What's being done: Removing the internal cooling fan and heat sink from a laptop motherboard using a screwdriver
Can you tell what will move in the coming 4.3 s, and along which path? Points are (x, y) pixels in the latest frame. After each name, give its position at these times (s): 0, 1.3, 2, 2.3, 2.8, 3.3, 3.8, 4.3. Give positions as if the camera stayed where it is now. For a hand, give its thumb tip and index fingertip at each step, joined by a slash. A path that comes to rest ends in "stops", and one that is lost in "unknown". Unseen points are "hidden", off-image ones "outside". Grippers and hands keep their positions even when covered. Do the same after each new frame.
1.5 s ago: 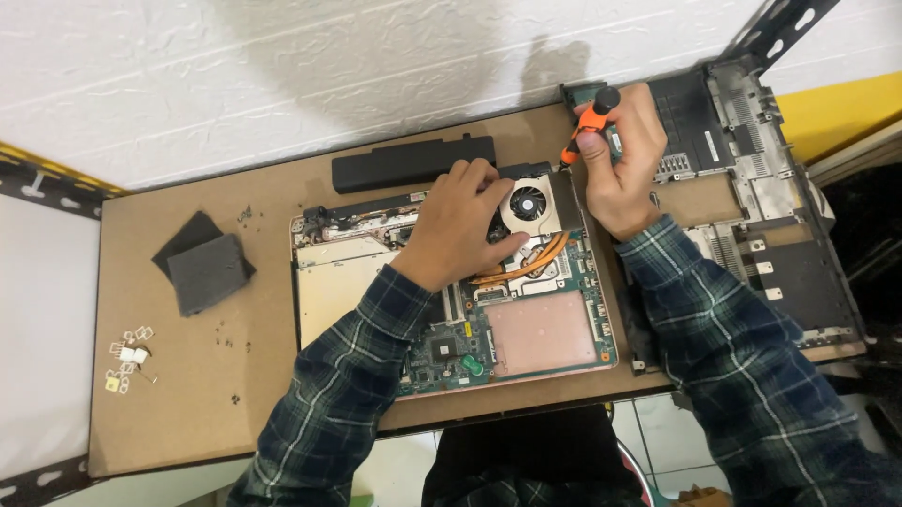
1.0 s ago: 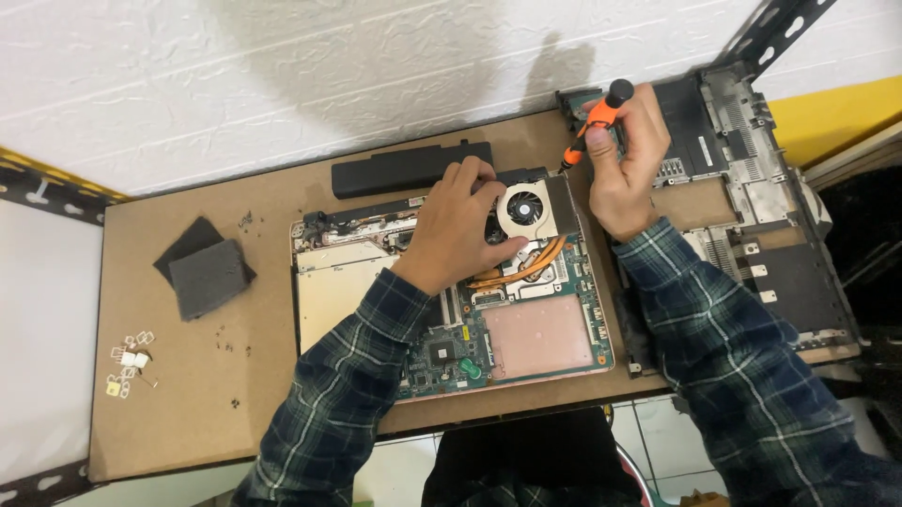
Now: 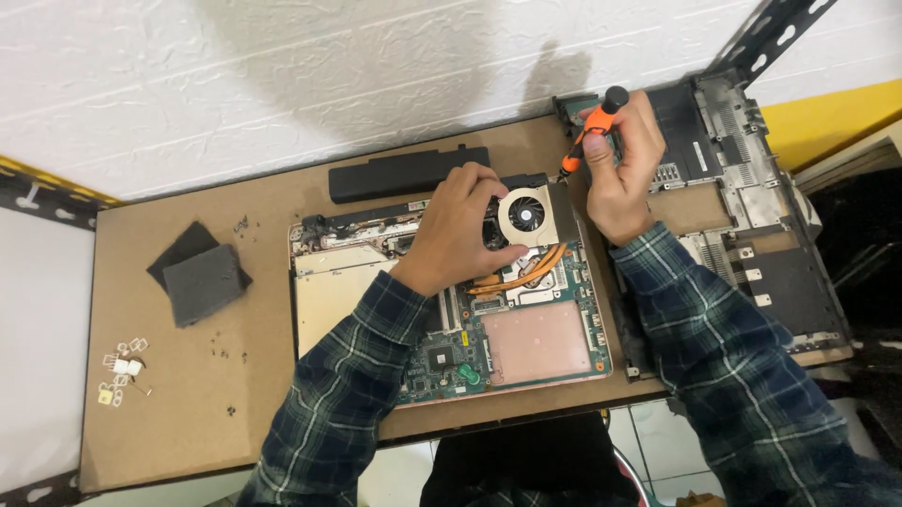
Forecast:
orange and black screwdriver: (589, 131) (609, 124) (610, 122) (611, 122) (612, 119) (616, 119) stops
cooling fan with copper heat sink: (530, 231) (531, 231) (531, 231) (530, 232) (533, 231) (533, 233) (547, 230) (554, 229)
left hand: (523, 250)/(503, 196) (526, 250)/(516, 188) (525, 248)/(521, 183) (527, 251)/(523, 184) (524, 251)/(526, 188) (525, 250)/(524, 194) (567, 272)/(550, 187) (576, 249)/(544, 190)
right hand: (598, 133)/(584, 130) (625, 118)/(606, 110) (620, 119)/(603, 112) (620, 117)/(604, 117) (622, 111)/(608, 108) (624, 109)/(610, 106) (624, 111)/(608, 110) (631, 116)/(616, 128)

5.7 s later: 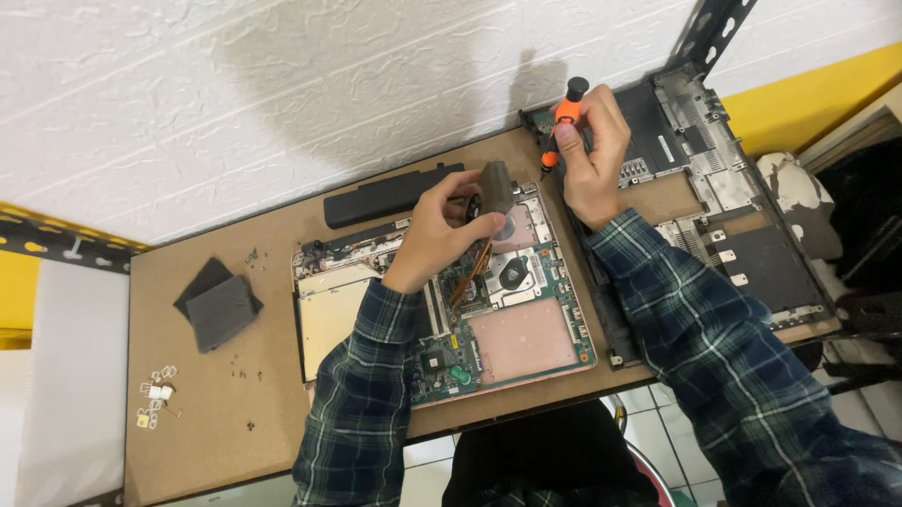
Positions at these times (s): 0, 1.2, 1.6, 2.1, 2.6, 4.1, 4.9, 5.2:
orange and black screwdriver: (562, 124) (560, 126) (558, 127) (558, 126) (557, 126) (549, 131) (550, 129) (469, 193)
cooling fan with copper heat sink: (489, 211) (491, 217) (515, 225) (524, 232) (526, 234) (505, 237) stops
left hand: (500, 215)/(489, 173) (518, 228)/(498, 176) (538, 238)/(511, 180) (540, 243)/(509, 189) (542, 247)/(510, 196) (460, 315)/(445, 269) (460, 314)/(445, 270) (455, 304)/(413, 224)
right hand: (566, 121)/(561, 133) (561, 122)/(556, 133) (560, 123)/(555, 129) (560, 123)/(555, 131) (556, 124)/(555, 133) (549, 127)/(549, 135) (549, 125)/(550, 135) (458, 197)/(452, 195)

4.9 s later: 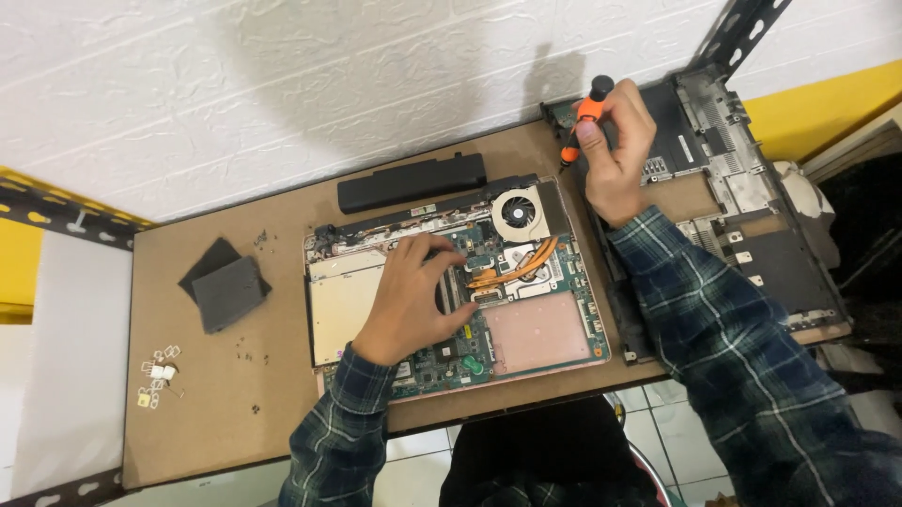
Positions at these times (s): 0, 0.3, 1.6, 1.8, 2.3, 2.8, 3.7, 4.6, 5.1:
orange and black screwdriver: (585, 121) (506, 180) (393, 328) stops
left hand: (477, 305)/(463, 260) (481, 292)/(441, 210) (411, 309)/(410, 290) stops
right hand: (586, 117)/(582, 128) (497, 183)/(487, 181) (548, 271)/(511, 171) (541, 268)/(508, 169) (532, 247)/(509, 151) (535, 245)/(511, 166) (553, 244)/(529, 158) (563, 243)/(528, 157) (561, 245)/(529, 160)

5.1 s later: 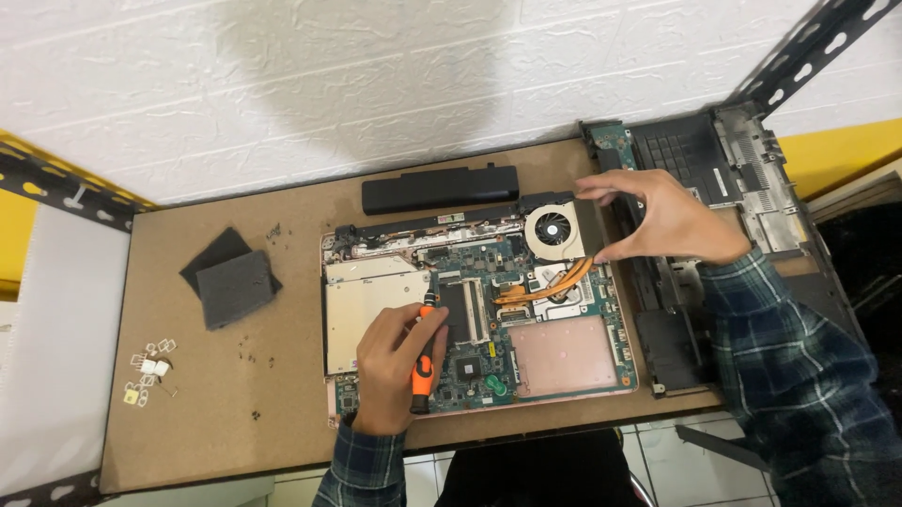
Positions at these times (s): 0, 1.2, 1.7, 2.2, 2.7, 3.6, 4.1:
orange and black screwdriver: (424, 346) (423, 347) (423, 347) (424, 347) (424, 347) (421, 346) (399, 303)
left hand: (441, 323)/(444, 311) (440, 322)/(443, 310) (440, 322)/(443, 310) (440, 322)/(443, 310) (441, 322)/(442, 311) (445, 322)/(449, 308) (435, 290)/(434, 271)

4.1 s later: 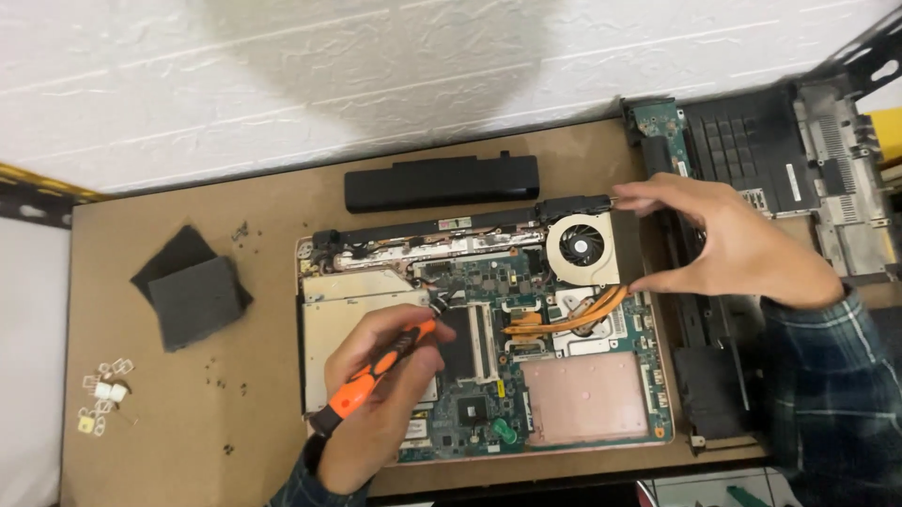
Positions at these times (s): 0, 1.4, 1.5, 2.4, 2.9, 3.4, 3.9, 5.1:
orange and black screwdriver: (383, 366) (459, 354) (460, 356) (460, 380) (479, 399) (530, 306) (543, 293) (546, 291)
cooling fan with copper heat sink: (585, 266) (583, 267) (583, 269) (598, 281) (609, 292) (592, 275) (582, 266) (581, 268)
left hand: (431, 350)/(430, 317) (478, 354)/(481, 326) (477, 352)/(481, 329) (472, 353)/(483, 346) (501, 352)/(507, 363) (536, 300)/(554, 290) (525, 292)/(559, 277) (528, 294)/(563, 276)
right hand: (637, 300)/(612, 188) (567, 227)/(596, 225) (568, 228)/(608, 232) (589, 228)/(600, 205) (601, 237)/(613, 203) (585, 234)/(598, 205) (570, 230)/(588, 210) (567, 235)/(588, 215)

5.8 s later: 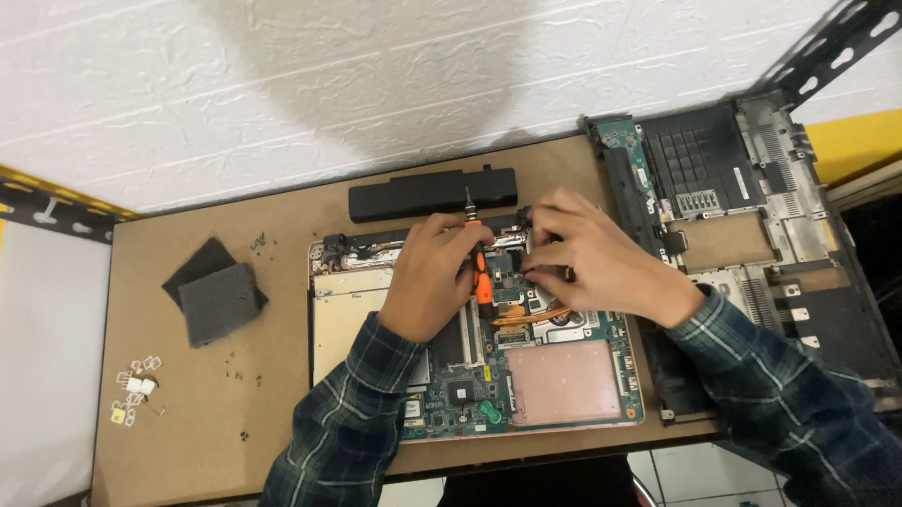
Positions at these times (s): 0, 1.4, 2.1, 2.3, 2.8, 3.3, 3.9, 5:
orange and black screwdriver: (479, 261) (477, 257) (477, 255) (477, 257) (476, 256) (475, 257) (479, 261) (510, 289)
left hand: (468, 264)/(490, 242) (469, 267)/(487, 240) (468, 266)/(488, 239) (468, 267)/(488, 238) (469, 265)/(489, 238) (465, 266)/(486, 240) (468, 266)/(489, 244) (504, 277)/(518, 271)
right hand: (529, 277)/(533, 274) (516, 282)/(529, 282) (517, 282)/(521, 276) (516, 280)/(523, 278) (518, 279)/(524, 273) (520, 278)/(524, 272) (556, 213)/(555, 192) (544, 224)/(545, 194)

